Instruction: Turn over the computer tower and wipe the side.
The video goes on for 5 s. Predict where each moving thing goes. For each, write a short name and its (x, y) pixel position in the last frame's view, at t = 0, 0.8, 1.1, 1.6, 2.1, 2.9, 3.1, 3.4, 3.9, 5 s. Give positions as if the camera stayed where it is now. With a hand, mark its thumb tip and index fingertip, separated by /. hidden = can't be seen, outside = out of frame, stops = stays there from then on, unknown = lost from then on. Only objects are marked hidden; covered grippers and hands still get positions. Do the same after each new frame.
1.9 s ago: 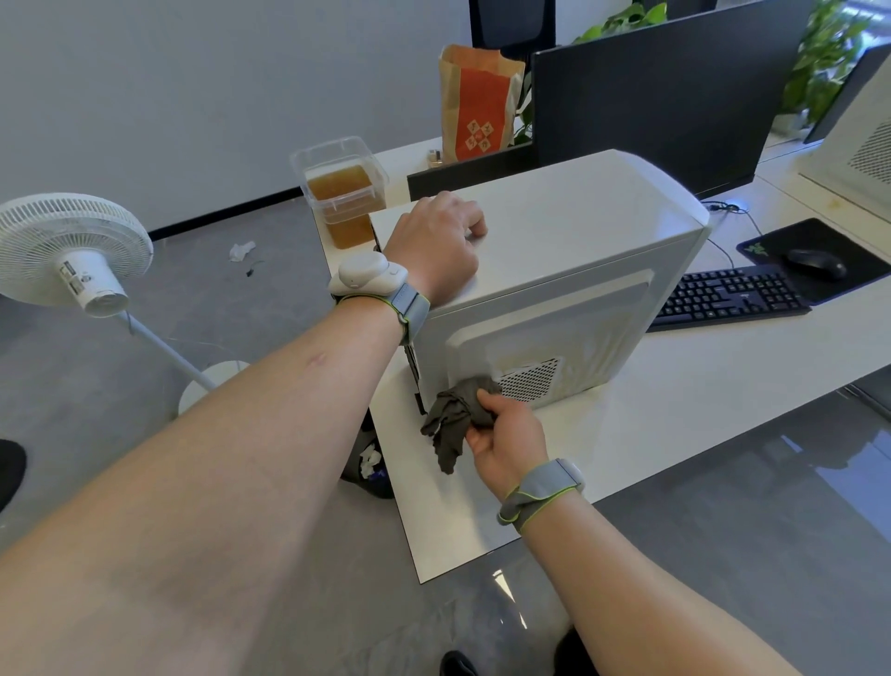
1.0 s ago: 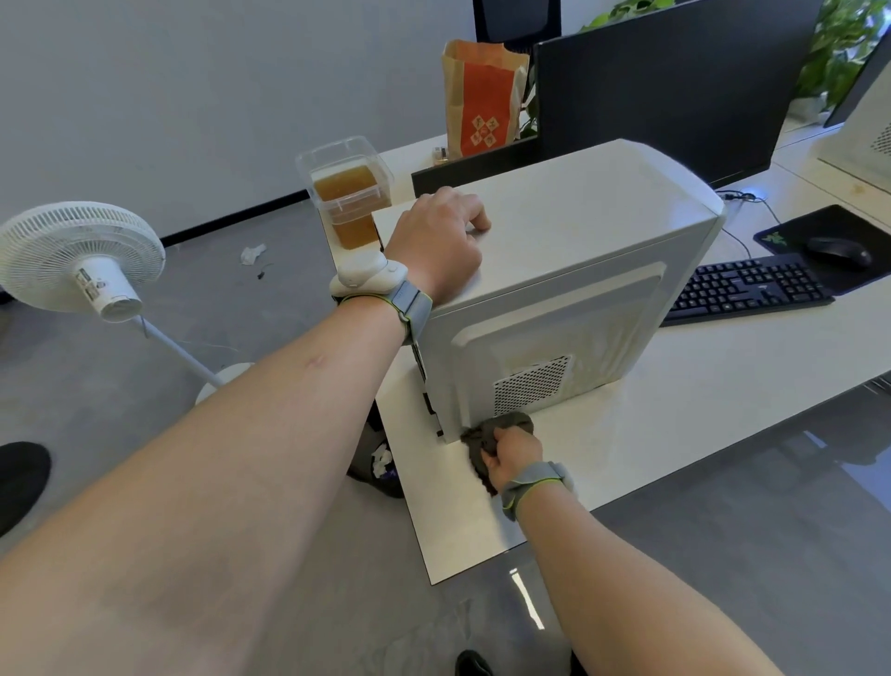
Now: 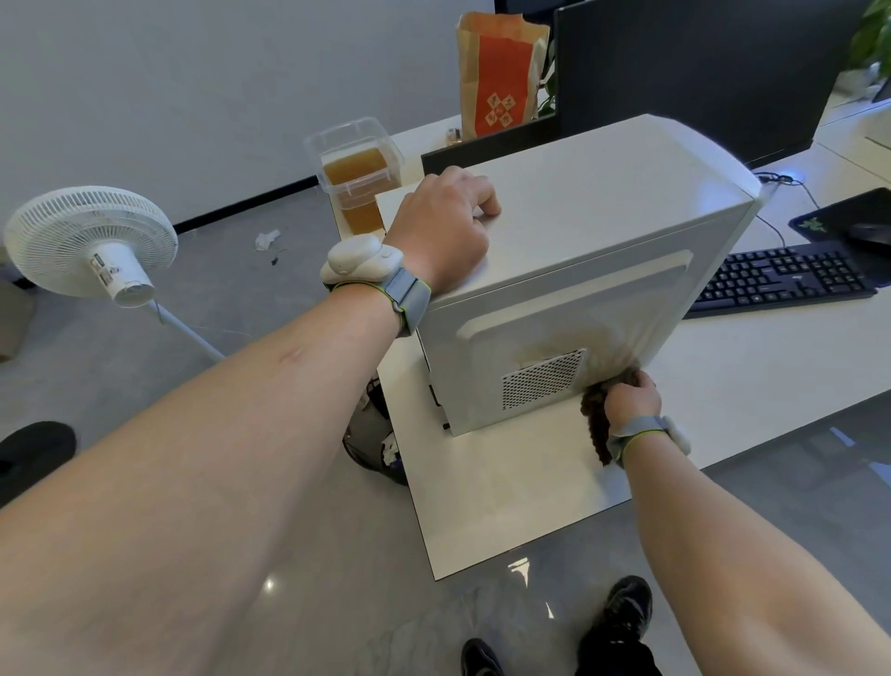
white computer tower: (560, 270) (560, 270) (558, 270) (569, 273) (571, 265) stops
dark gray cleaning cloth: (603, 408) (553, 412) (510, 447) (611, 402) (518, 388) (556, 404) (550, 359) (559, 349) (579, 401) (620, 400)
left hand: (465, 218)/(494, 215) (467, 218)/(497, 221) (482, 215)/(494, 215) (576, 219)/(510, 211) (570, 213)/(518, 205) (571, 212)/(519, 200) (567, 213)/(518, 201) (567, 212)/(517, 201) (566, 212)/(518, 198) (566, 211)/(542, 176)
right hand: (617, 394)/(627, 371) (559, 424)/(563, 393) (533, 448)/(513, 433) (642, 387)/(621, 383) (533, 374)/(528, 373) (562, 376)/(557, 375) (570, 349)/(569, 344) (577, 337)/(575, 334) (594, 385)/(585, 381) (650, 369)/(618, 365)

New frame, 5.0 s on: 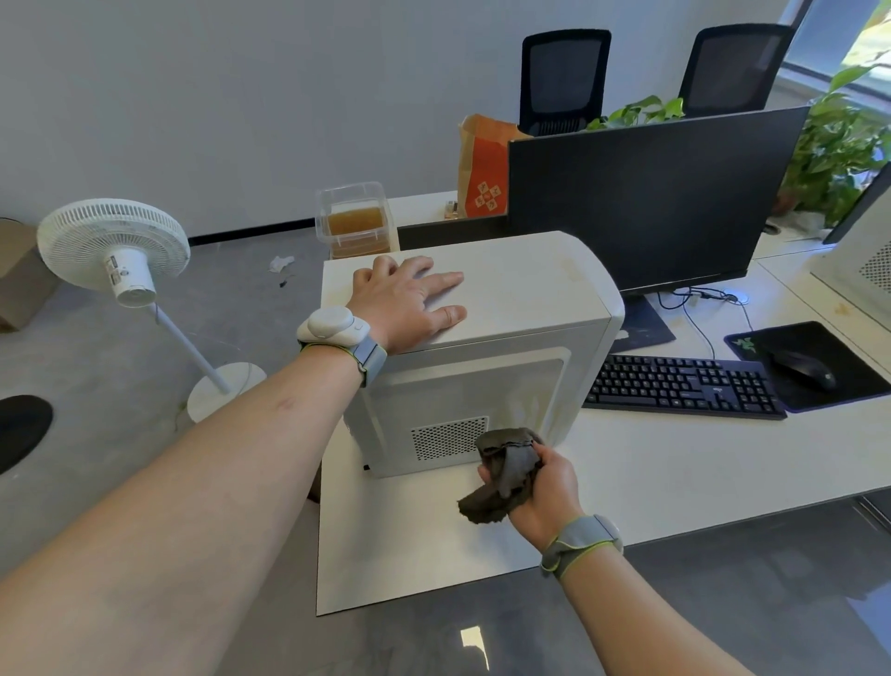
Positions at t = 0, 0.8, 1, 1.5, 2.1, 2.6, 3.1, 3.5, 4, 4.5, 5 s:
dark gray cleaning cloth: (503, 473) (506, 405) (526, 432) (532, 464) (538, 398) (559, 406) (524, 412) (538, 405) (569, 461) (553, 438) (581, 420)
left hand: (461, 306)/(457, 272) (461, 305)/(456, 274) (463, 304)/(458, 274) (487, 283)/(480, 258) (487, 283)/(487, 266) (488, 283)/(489, 264) (487, 281)/(487, 262) (486, 282)/(488, 263) (490, 288)/(495, 269) stops
right hand: (533, 450)/(507, 441) (515, 400)/(511, 386) (542, 416)/(531, 407) (538, 449)/(539, 437) (542, 382)/(543, 378) (570, 382)/(575, 370) (541, 395)/(542, 399) (554, 394)/(566, 385) (579, 463)/(572, 456) (572, 429)/(568, 420) (605, 411)/(591, 399)

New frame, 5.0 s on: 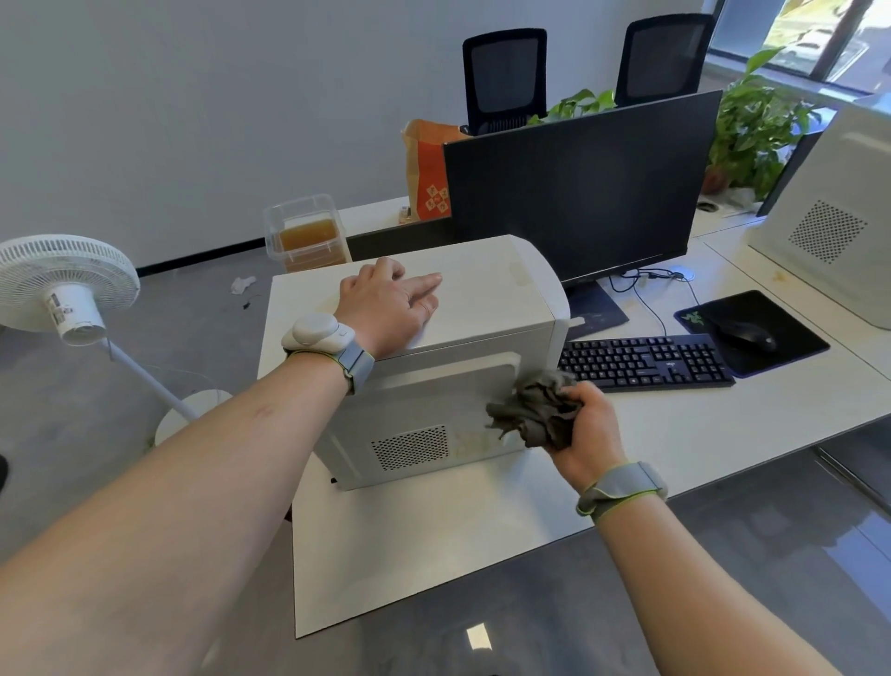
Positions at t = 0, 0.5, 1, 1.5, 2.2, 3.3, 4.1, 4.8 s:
dark gray cleaning cloth: (536, 408) (522, 401) (523, 470) (548, 438) (537, 434) (428, 479) (473, 441) (470, 433)
right hand: (558, 397)/(544, 387) (537, 386)/(532, 378) (535, 458)/(530, 455) (561, 432)/(575, 431) (568, 424)/(560, 421) (431, 475)/(440, 466) (478, 441)/(482, 425) (474, 428)/(473, 422)

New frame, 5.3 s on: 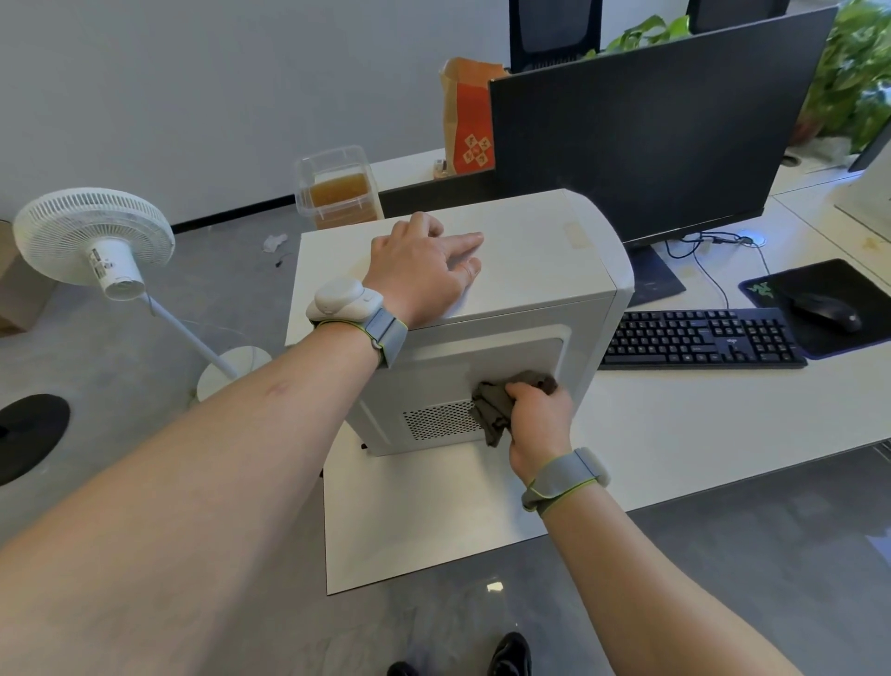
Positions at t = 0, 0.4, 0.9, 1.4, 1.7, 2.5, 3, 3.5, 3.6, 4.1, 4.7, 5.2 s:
white computer tower: (462, 316) (462, 316) (461, 317) (462, 318) (462, 318) (461, 320) (447, 326) (438, 330) stops
dark gray cleaning cloth: (503, 401) (493, 456) (524, 384) (535, 363) (504, 443) (452, 444) (463, 458) (441, 420) (439, 420) (403, 421) (474, 437) (405, 429)
left hand: (474, 252)/(478, 229) (474, 252)/(478, 230) (474, 252)/(478, 230) (473, 252)/(477, 230) (475, 252)/(477, 231) (461, 256)/(468, 221) (430, 259)/(442, 234) (413, 265)/(430, 254) stops
right hand: (508, 390)/(511, 385) (503, 440)/(505, 438) (534, 375)/(541, 362) (536, 353)/(545, 357) (512, 437)/(511, 425) (467, 426)/(467, 421) (481, 449)/(483, 435) (454, 414)/(461, 403) (447, 416)/(454, 405) (415, 419)/(424, 400) (494, 428)/(505, 422) (431, 419)/(424, 413)

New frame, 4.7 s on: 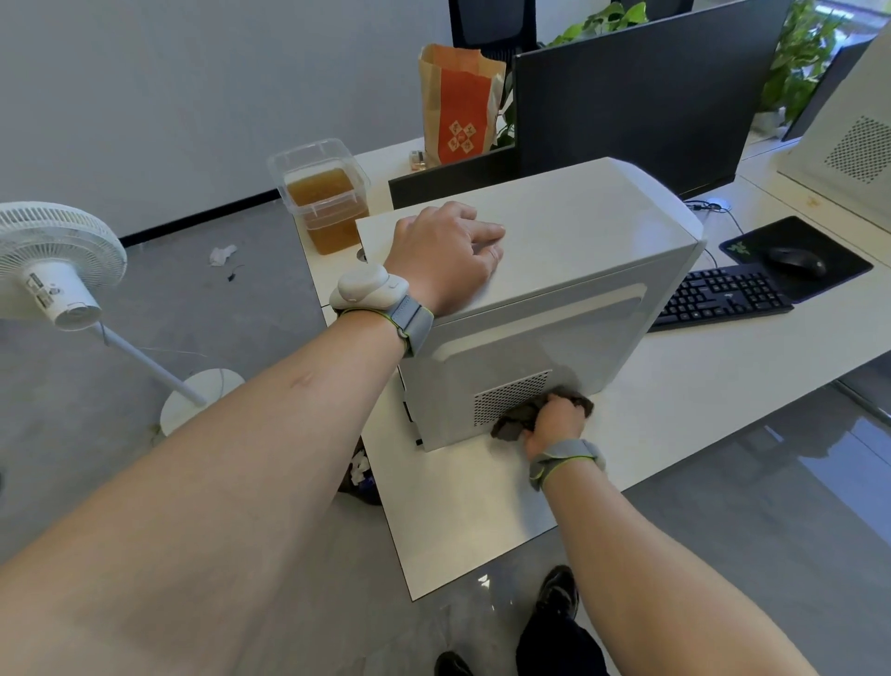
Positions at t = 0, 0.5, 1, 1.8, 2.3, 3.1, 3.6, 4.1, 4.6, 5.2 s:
dark gray cleaning cloth: (529, 414) (489, 411) (454, 402) (558, 408) (409, 427) (608, 310) (643, 353) (621, 201) (598, 157) (657, 227)
left hand: (497, 238)/(503, 226) (495, 236)/(502, 225) (496, 237)/(503, 225) (497, 236)/(505, 226) (498, 237)/(504, 226) (496, 241)/(502, 230) (551, 220)/(515, 223) (593, 227)/(538, 226) (597, 236)/(546, 217) (535, 238)/(514, 207)
right hand: (551, 401)/(555, 395) (511, 398)/(510, 391) (449, 379)/(448, 387) (596, 384)/(577, 383) (459, 398)/(429, 398) (623, 287)/(631, 270) (659, 331)/(656, 318) (621, 192)/(610, 203) (597, 158)/(600, 167) (656, 224)/(667, 248)

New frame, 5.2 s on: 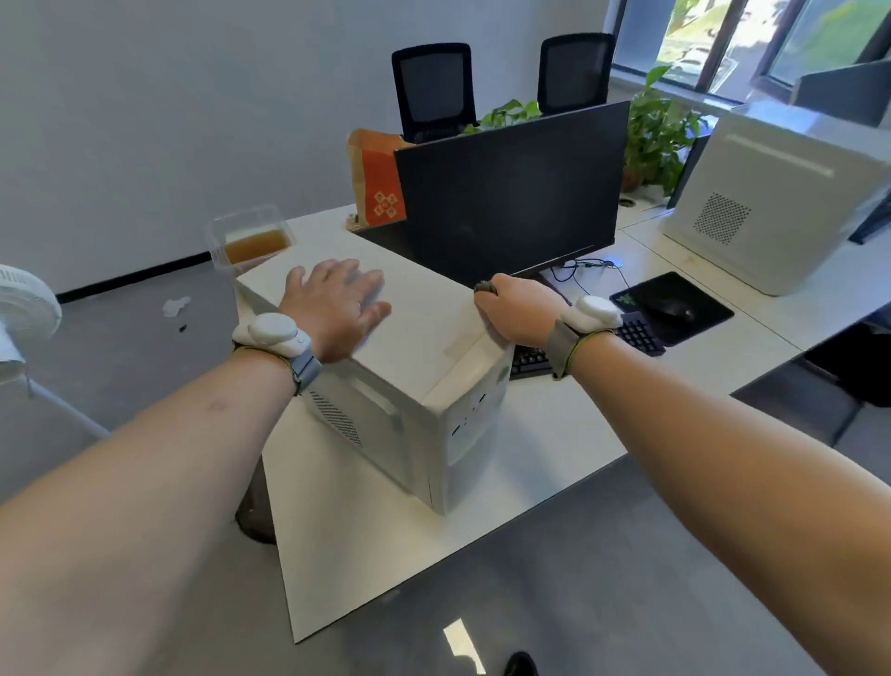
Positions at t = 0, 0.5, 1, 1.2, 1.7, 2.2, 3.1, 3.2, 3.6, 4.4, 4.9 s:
white computer tower: (387, 360) (407, 387) (370, 379) (382, 372) (383, 371) (391, 362) stops
dark gray cleaning cloth: (484, 289) (532, 415) (450, 474) (376, 500) (355, 449) (530, 343) (489, 372) (494, 372) (485, 354) (451, 385) (444, 368)
left hand: (384, 299)/(374, 272) (360, 299)/(355, 288) (383, 293)/(341, 273) (407, 293)/(364, 266) (429, 322)/(420, 275) (432, 289)/(406, 258) (382, 305)/(384, 279) stops
right hand: (481, 287)/(496, 305) (503, 344)/(511, 360) (407, 391)/(430, 419) (327, 419)/(353, 445) (340, 373)/(352, 414) (539, 303)/(547, 292) (488, 343)/(490, 335) (494, 340)/(495, 333) (489, 331)/(488, 329) (448, 358)/(445, 357) (443, 347)/(442, 349)

